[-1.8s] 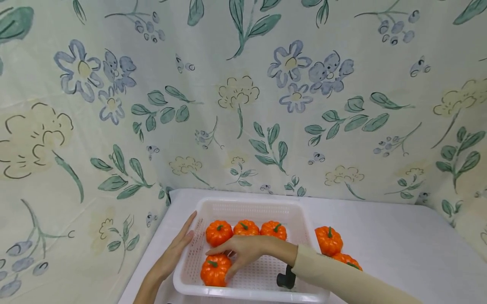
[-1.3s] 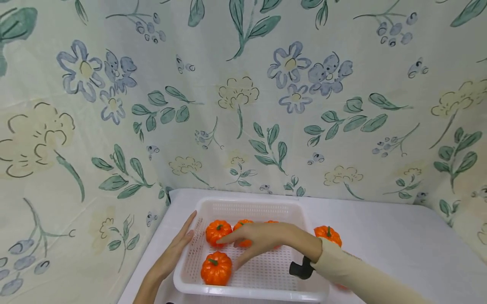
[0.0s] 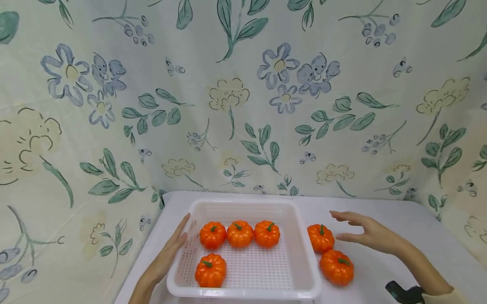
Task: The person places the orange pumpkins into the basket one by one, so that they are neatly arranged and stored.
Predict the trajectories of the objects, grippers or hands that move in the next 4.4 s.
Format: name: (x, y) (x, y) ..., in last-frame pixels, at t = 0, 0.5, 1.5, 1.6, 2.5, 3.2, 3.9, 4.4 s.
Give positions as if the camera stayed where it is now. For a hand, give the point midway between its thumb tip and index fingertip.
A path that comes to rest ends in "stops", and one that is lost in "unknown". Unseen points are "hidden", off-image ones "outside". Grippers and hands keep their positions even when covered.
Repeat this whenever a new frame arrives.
small orange pumpkin: (320, 239) (320, 239) (320, 237) (321, 234) (318, 211) (291, 209) (250, 232) (242, 252)
right hand: (336, 226) (328, 234) (322, 234) (323, 232) (320, 207) (292, 207) (251, 232) (242, 252)

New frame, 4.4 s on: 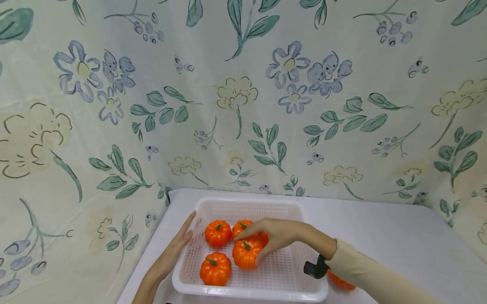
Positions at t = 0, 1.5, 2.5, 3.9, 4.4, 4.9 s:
small orange pumpkin: (248, 253) (244, 268) stops
small orange pumpkin: (341, 280) (341, 280) (341, 280) (344, 271) (343, 271) (342, 264)
right hand: (248, 253) (246, 261) (325, 234) (348, 269) (347, 268) (346, 262)

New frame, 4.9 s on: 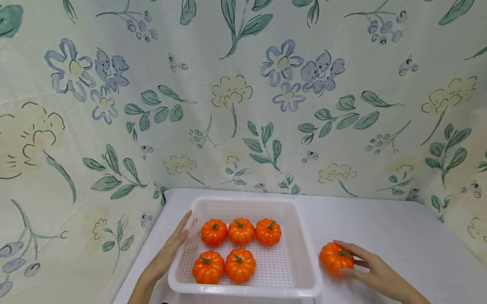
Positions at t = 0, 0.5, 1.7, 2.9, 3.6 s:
small orange pumpkin: (336, 259) (336, 238) (291, 226) (274, 254) (269, 265)
right hand: (340, 257) (340, 237) (295, 224) (276, 255) (271, 266)

